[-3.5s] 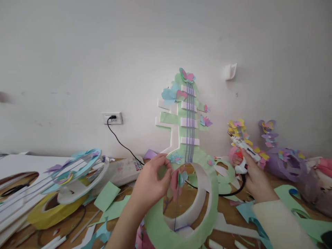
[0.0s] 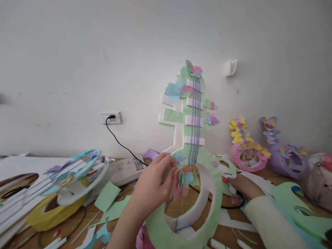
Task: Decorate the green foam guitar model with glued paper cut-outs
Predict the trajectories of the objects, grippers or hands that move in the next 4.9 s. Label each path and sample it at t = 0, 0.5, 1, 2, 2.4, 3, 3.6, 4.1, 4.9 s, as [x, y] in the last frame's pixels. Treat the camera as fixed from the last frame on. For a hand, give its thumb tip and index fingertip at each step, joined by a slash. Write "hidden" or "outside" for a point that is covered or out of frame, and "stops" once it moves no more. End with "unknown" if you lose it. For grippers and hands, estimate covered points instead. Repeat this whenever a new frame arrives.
green foam guitar model: [193, 152] [194, 155] [189, 154] [188, 156] stops
left hand: [173, 168]/[175, 172] [161, 159]/[160, 165] [163, 158]/[162, 166] [168, 165]/[167, 173] [168, 166]/[166, 173] [168, 166]/[166, 173] [167, 166]/[166, 173] [163, 166]/[166, 171] [168, 165]/[169, 167]

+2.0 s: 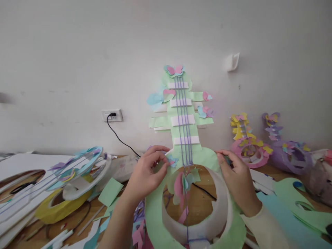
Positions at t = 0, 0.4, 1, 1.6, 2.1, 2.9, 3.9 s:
left hand: [167, 162]/[166, 170] [168, 163]/[166, 170] [167, 163]/[165, 170] [167, 163]/[165, 170] [162, 163]/[165, 168] [168, 163]/[168, 164] [161, 158]/[162, 153]
right hand: [219, 154]/[216, 154] [219, 155]/[216, 154] [219, 154]/[215, 154] [219, 154]/[215, 154] [219, 154]/[215, 155] [219, 155]/[215, 155] [223, 150]/[222, 148]

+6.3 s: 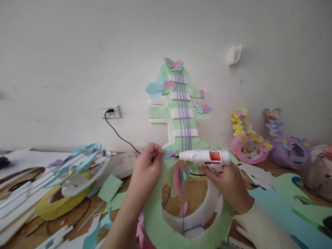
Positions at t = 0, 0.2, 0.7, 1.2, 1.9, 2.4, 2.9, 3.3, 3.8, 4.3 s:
green foam guitar model: [186, 145] [186, 146] [187, 146] [187, 146] [179, 147] [172, 133] [170, 130] [187, 129] [171, 158] [172, 213]
white hot glue gun: [207, 158] [207, 159] [209, 159] [208, 159] [233, 137] [230, 156] [226, 181] stops
left hand: [161, 155]/[162, 156] [162, 154]/[162, 156] [162, 154]/[162, 157] [163, 154]/[162, 157] [154, 155]/[157, 156] [146, 155]/[149, 156] [143, 156]/[146, 157] [153, 162]/[160, 165] [138, 194]/[136, 200] [144, 240]/outside
right hand: [205, 164]/[207, 160] [206, 165]/[206, 160] [207, 165]/[206, 160] [208, 164]/[206, 161] [223, 146]/[226, 148] unknown

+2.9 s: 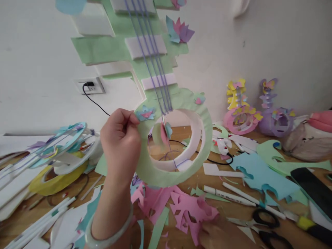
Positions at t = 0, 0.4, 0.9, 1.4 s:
green foam guitar model: [163, 95] [183, 89] [166, 127] [169, 177]
left hand: [134, 127]/[137, 127] [145, 131]/[153, 132] [133, 163]/[130, 168] [144, 201]/[135, 214]

